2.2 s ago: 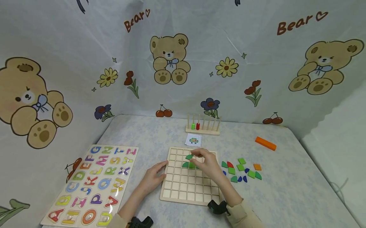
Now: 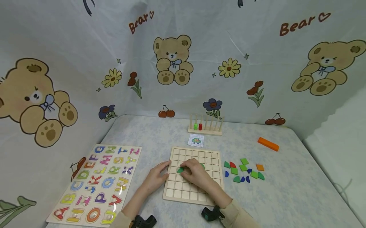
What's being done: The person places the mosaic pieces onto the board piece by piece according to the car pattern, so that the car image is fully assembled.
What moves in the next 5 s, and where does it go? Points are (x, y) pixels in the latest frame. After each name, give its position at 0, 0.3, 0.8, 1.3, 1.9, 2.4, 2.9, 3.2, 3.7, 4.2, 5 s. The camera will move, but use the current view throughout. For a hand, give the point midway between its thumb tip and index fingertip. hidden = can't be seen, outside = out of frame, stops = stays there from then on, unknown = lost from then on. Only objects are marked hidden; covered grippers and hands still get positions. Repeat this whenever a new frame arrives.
right hand: (182, 171) (182, 169) (208, 152) (244, 151) (250, 158) (247, 160) (246, 160) (245, 160) (247, 161) (247, 161) (246, 157)

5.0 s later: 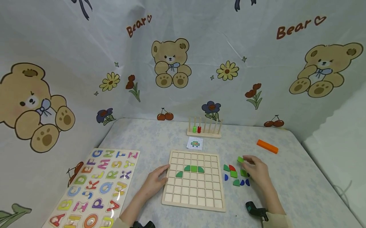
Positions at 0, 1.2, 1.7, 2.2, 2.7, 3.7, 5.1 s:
light green square tile: (241, 160) (197, 162) (188, 166) (187, 170) (186, 174) stops
right hand: (245, 160) (201, 164) (192, 167) (190, 171) (190, 175) (190, 176) (212, 163)

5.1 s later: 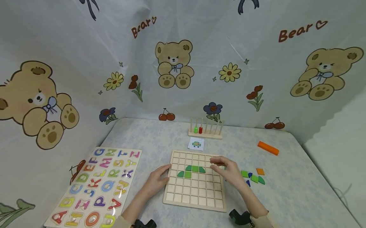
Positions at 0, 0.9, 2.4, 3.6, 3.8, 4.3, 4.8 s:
orange square tile: (260, 172) (260, 172) (260, 171) (231, 159) (222, 160) (206, 164) (198, 166)
right hand: (213, 164) (265, 165) (265, 171) (235, 160) (227, 161) (210, 165) (202, 168)

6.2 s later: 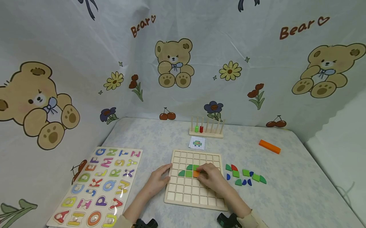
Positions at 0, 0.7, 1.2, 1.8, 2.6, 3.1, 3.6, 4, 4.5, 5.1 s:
red quarter-circle tile: (234, 168) (234, 168) (234, 168) (234, 168) (234, 168) (234, 167) (233, 165) (233, 164) (229, 161) (216, 165)
right hand: (199, 175) (198, 175) (201, 170) (235, 159) (237, 165) (236, 166) (235, 166) (234, 163) (230, 161) (216, 165)

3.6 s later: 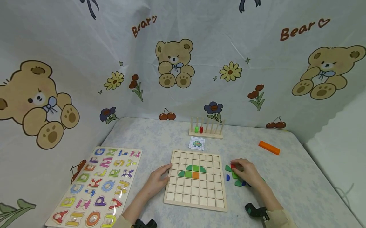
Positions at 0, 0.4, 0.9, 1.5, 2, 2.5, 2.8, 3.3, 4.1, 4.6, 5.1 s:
red quarter-circle tile: (233, 166) (233, 164) (229, 162) (216, 165) (206, 170) (203, 175) stops
right hand: (234, 167) (234, 164) (230, 162) (216, 165) (207, 170) (203, 174) stops

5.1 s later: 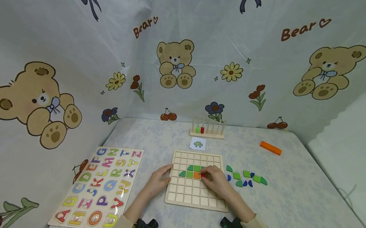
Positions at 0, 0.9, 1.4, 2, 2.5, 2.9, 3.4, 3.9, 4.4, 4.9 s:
dark green quarter-circle tile: (229, 168) (229, 168) (229, 167) (230, 167) (228, 163) (221, 165) (212, 171) (211, 175) stops
right hand: (203, 176) (233, 161) (231, 165) (229, 166) (228, 163) (221, 166) (212, 171) (210, 176) stops

